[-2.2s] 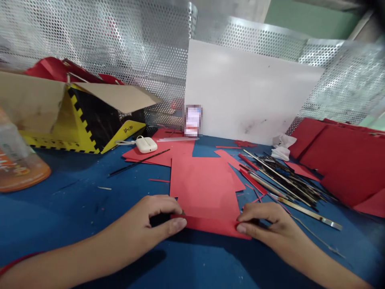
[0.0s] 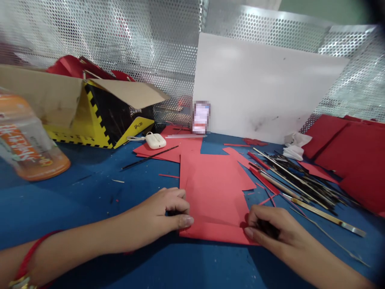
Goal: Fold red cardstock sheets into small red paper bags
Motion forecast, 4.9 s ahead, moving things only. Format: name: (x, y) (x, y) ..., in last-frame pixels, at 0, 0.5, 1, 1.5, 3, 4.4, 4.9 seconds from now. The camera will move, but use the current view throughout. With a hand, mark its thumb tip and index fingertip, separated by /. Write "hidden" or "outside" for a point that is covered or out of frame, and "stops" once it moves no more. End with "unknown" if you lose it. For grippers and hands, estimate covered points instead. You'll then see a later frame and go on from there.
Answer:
red cardstock sheet with folded edge: (215, 198) (215, 198) (215, 199) (214, 203) (212, 207) (216, 205) (215, 205)
left hand: (195, 219)/(178, 231) (196, 211)/(182, 221) (192, 217)/(182, 227) (188, 248)/(186, 243) (182, 251)/(201, 246) unknown
right hand: (244, 226)/(258, 238) (245, 223)/(257, 236) (245, 225)/(254, 238) (244, 236)/(247, 245) (244, 239)/(249, 249) (255, 236)/(257, 241) (253, 237)/(255, 242)

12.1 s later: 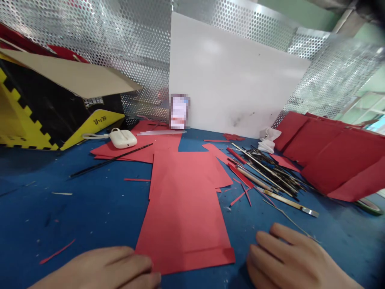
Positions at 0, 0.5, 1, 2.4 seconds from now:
right hand: (250, 253)/(254, 276) (241, 233)/(242, 249) (229, 262)/(214, 265) (227, 265)/(215, 264)

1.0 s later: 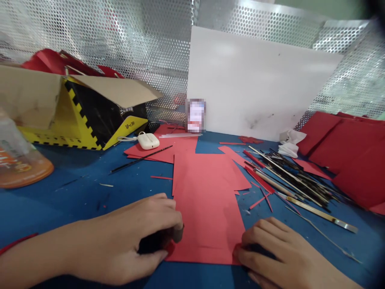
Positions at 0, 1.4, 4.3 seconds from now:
right hand: (252, 259)/(236, 260) (250, 261)/(237, 260) (255, 241)/(247, 241)

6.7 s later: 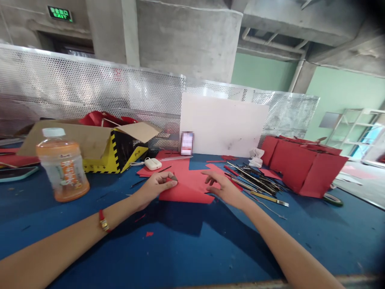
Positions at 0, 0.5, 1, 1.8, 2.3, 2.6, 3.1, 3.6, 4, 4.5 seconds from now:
red cardstock sheet with folded edge: (188, 189) (198, 210) (207, 217) (185, 245) (187, 250) (185, 252) (176, 234) (175, 220) (174, 216) (181, 220)
left hand: (179, 182)/(175, 184) (182, 184)/(181, 178) (181, 180)/(187, 185) (188, 192)/(179, 204) (188, 196)/(182, 206) (188, 197)/(182, 207) (178, 181)/(175, 190) (170, 173)/(171, 178) (169, 171)/(170, 176) (173, 174)/(174, 179)
right hand: (208, 187)/(200, 174) (198, 190)/(199, 202) (199, 192)/(208, 201) (192, 194)/(191, 198) (193, 196)/(192, 200) (193, 199)/(192, 203) (199, 194)/(199, 197) (208, 188)/(210, 190) (211, 185)/(211, 188) (212, 178)/(214, 182)

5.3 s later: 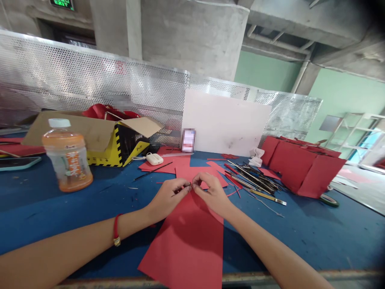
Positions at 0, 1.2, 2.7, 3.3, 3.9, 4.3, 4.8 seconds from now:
red cardstock sheet with folded edge: (189, 234) (182, 204) (190, 195) (180, 206) (174, 217) (150, 230) (152, 234)
left hand: (191, 186)/(189, 195) (173, 167)/(174, 169) (186, 184)/(185, 177) (175, 186)/(176, 185) (174, 192)/(179, 188) (190, 192)/(188, 197) (190, 191)/(187, 196)
right hand: (195, 186)/(195, 189) (212, 178)/(210, 179) (213, 168)/(211, 175) (204, 181)/(205, 182) (202, 184)/(205, 187) (190, 193)/(192, 195) (191, 192)/(193, 194)

